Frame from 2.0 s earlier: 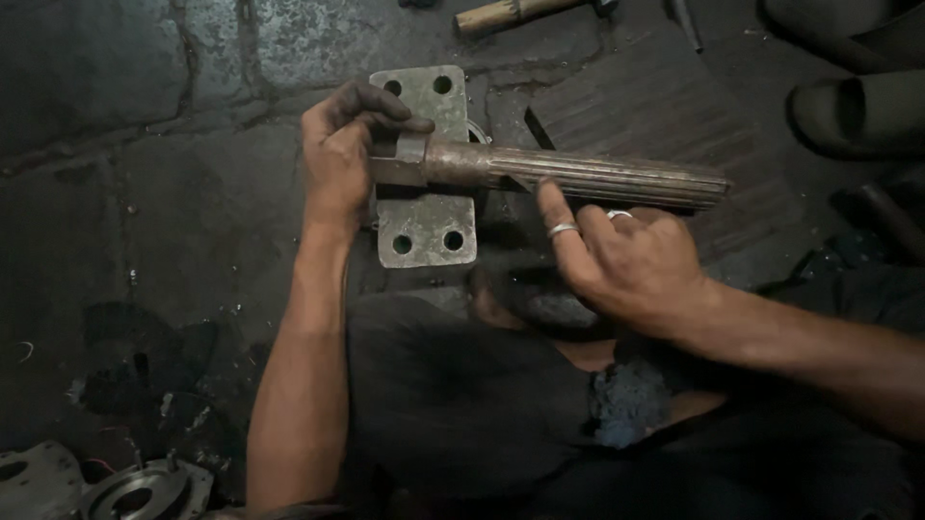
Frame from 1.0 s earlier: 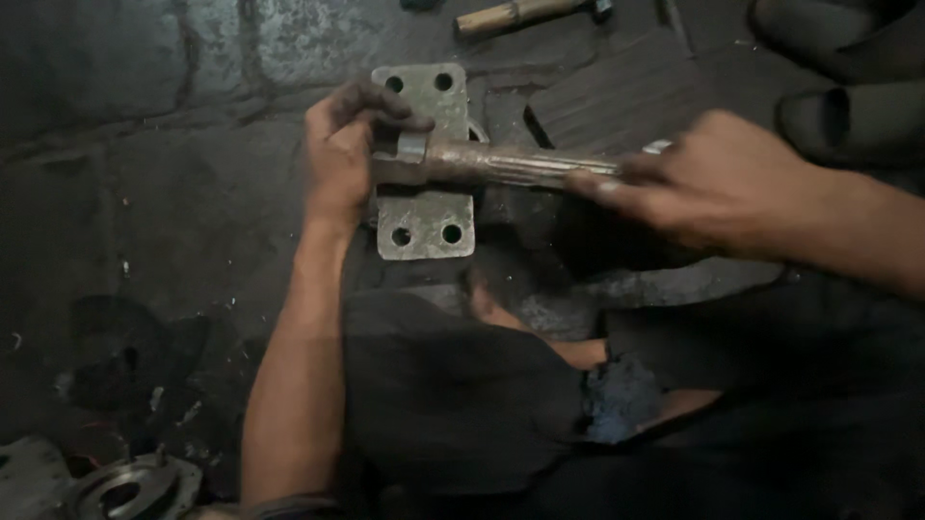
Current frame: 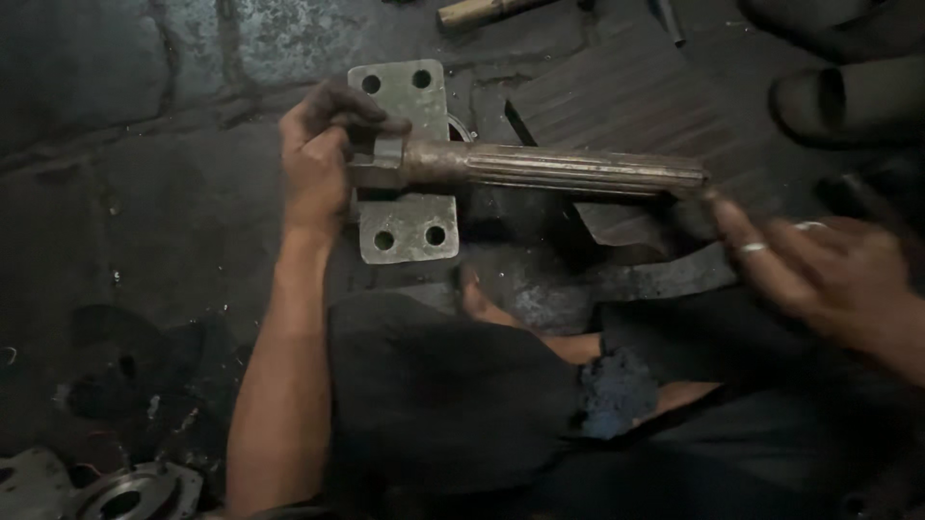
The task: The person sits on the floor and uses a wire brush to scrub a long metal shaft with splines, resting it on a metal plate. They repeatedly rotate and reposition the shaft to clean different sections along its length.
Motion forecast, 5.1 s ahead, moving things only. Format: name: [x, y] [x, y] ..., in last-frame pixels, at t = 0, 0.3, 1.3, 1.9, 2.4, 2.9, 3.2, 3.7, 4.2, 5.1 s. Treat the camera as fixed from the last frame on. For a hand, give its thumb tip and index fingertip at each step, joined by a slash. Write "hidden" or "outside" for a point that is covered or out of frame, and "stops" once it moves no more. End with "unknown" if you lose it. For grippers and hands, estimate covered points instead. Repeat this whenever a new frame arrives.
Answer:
flat dark metal file: [715, 227] [641, 215] [592, 204] [688, 201] [611, 192] [585, 192] [538, 186] [659, 194] [608, 195] [608, 198]
right hand: [764, 245]/[717, 212] [688, 225]/[650, 191] [643, 221]/[605, 194] [781, 215]/[702, 206] [693, 197]/[624, 195] [667, 195]/[592, 188] [619, 199]/[546, 186] [714, 234]/[661, 194] [641, 225]/[617, 182] [647, 223]/[608, 177]

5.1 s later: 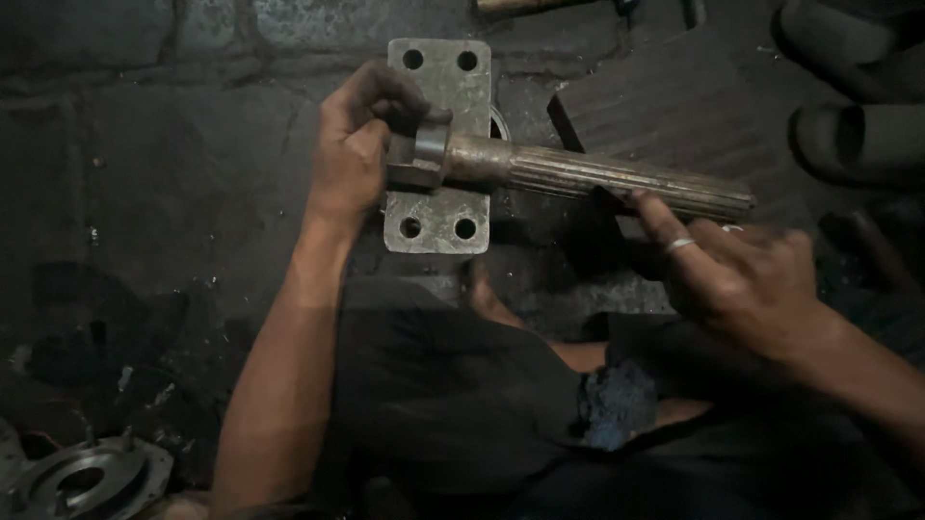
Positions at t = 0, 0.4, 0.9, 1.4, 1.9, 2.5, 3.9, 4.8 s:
flat dark metal file: [640, 214] [622, 207] [575, 196] [601, 196] [588, 189] [546, 175] [680, 205] [654, 192]
left hand: [379, 137]/[413, 104] [386, 132]/[417, 104] [383, 134]/[412, 101] [377, 135]/[409, 98] [378, 122]/[403, 81] [370, 133]/[401, 101] [375, 135]/[406, 99] [380, 136]/[409, 103]
right hand: [675, 244]/[646, 193] [648, 240]/[625, 192] [630, 237]/[598, 187] [647, 235]/[601, 181] [639, 229]/[589, 178] [634, 180]/[556, 165] [770, 206]/[691, 199] [736, 195]/[656, 176]

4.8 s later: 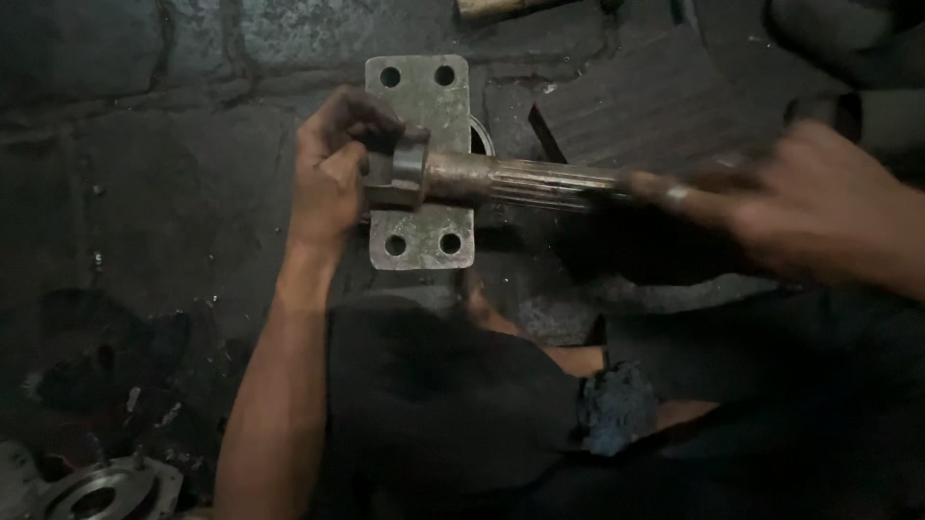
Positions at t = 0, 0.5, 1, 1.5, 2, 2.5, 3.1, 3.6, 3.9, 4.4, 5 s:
flat dark metal file: [643, 199] [741, 239] [720, 233] [722, 233] [709, 222] [662, 212] [637, 209] [655, 207] [567, 184] [644, 196] [768, 240]
left hand: [361, 159]/[387, 126] [361, 161]/[388, 126] [361, 159]/[394, 127] [362, 166]/[392, 130] [363, 157]/[392, 123] [363, 157]/[391, 123] [362, 161]/[389, 130] [361, 154]/[387, 123] [362, 146]/[391, 121] [356, 138]/[356, 83] [363, 156]/[376, 95]
right hand: [727, 201]/[645, 182] [748, 272]/[748, 206] [740, 271]/[717, 197] [744, 264]/[718, 197] [720, 252]/[717, 194] [672, 237]/[671, 191] [642, 228]/[635, 185] [667, 243]/[639, 166] [602, 221]/[578, 154] [687, 235]/[659, 169] [772, 275]/[756, 211]

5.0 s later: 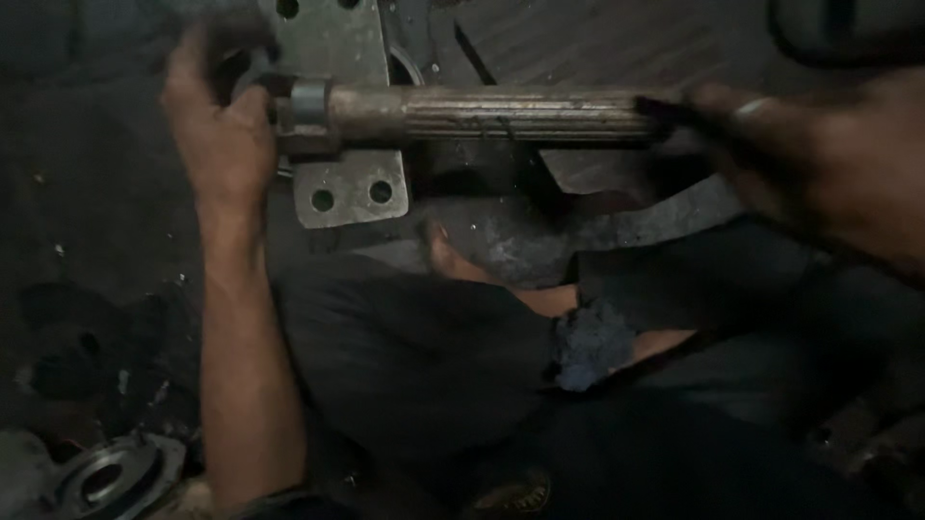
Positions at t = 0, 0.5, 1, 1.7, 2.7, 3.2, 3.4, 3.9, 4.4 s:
flat dark metal file: [708, 133] [645, 124] [633, 155] [683, 175] [614, 156] [466, 132] [474, 134] [660, 145] [574, 135]
left hand: [253, 94]/[248, 20] [244, 28]/[241, 45] [217, 8]/[221, 26] [230, 18]/[242, 25] [258, 27]/[257, 17] [265, 28]/[271, 20] [263, 26]/[267, 20] [250, 17]/[258, 11] [252, 14]/[257, 4]
right hand: [713, 172]/[694, 102] [655, 147]/[635, 80] [659, 193]/[637, 133] [688, 200]/[689, 147] [635, 187]/[621, 130] [500, 156]/[476, 107] [527, 150]/[477, 113] [732, 182]/[671, 141] [683, 154]/[599, 125]

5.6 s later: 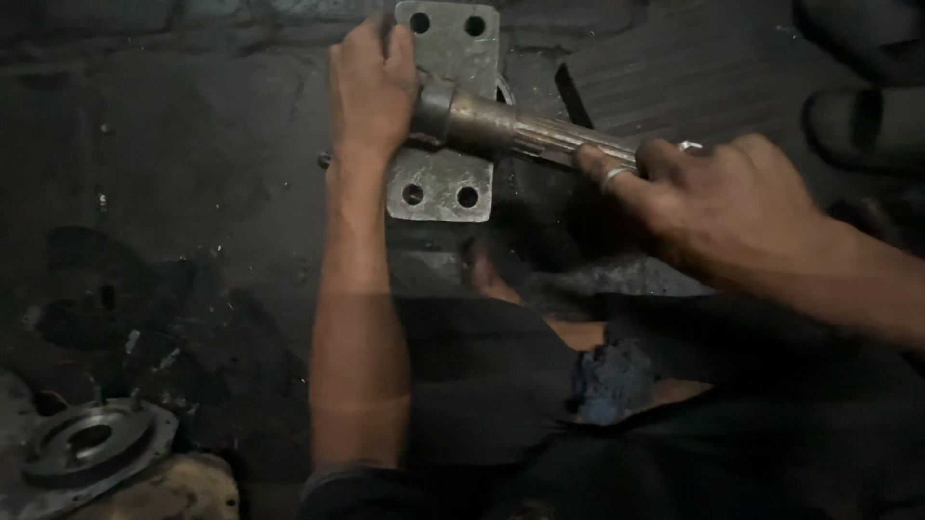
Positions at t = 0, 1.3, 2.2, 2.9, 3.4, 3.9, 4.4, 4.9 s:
flat dark metal file: [584, 166] [768, 231] [664, 184] [566, 158] [744, 207] [644, 170] [562, 140] [774, 191]
left hand: [401, 23]/[398, 19] [399, 32]/[381, 14] [394, 36]/[389, 48] [397, 29]/[394, 34] [396, 29]/[395, 29] [398, 27]/[399, 32] [401, 26]/[402, 27] [391, 37]/[393, 19]
right hand: [668, 209]/[608, 161] [826, 288]/[786, 213] [757, 182]/[674, 155] [641, 157]/[579, 130] [763, 245]/[772, 191] [641, 192]/[665, 169] [572, 126]/[580, 97] [767, 209]/[772, 175]

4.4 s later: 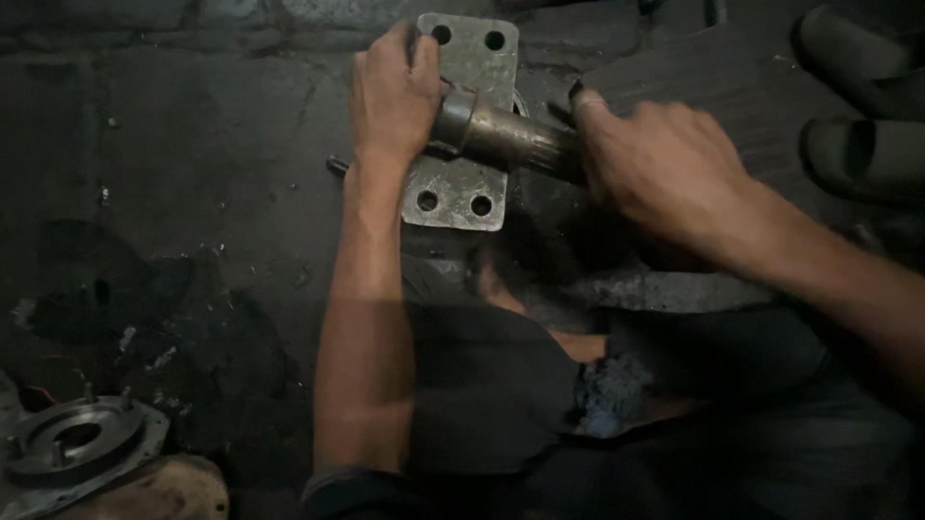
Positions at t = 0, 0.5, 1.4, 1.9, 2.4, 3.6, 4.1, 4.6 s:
splined metal shaft: [556, 152] [565, 163] [561, 179] [560, 180] [559, 174] [561, 166] stops
flat dark metal file: [577, 153] [776, 211] [784, 267] [749, 264] [692, 234] [760, 263] [758, 248] [753, 241]
left hand: [426, 37]/[425, 38] [415, 46]/[416, 30] [417, 27]/[412, 76] [416, 29]/[407, 85] [417, 23]/[413, 75] [422, 13]/[427, 48] [430, 19]/[427, 41] [423, 19]/[432, 70]
right hand: [588, 140]/[596, 113] [769, 227]/[774, 195] [792, 295]/[780, 245] [809, 292]/[753, 251] [759, 259]/[695, 217] [770, 291]/[778, 269] [768, 273]/[786, 263] [796, 273]/[775, 231]

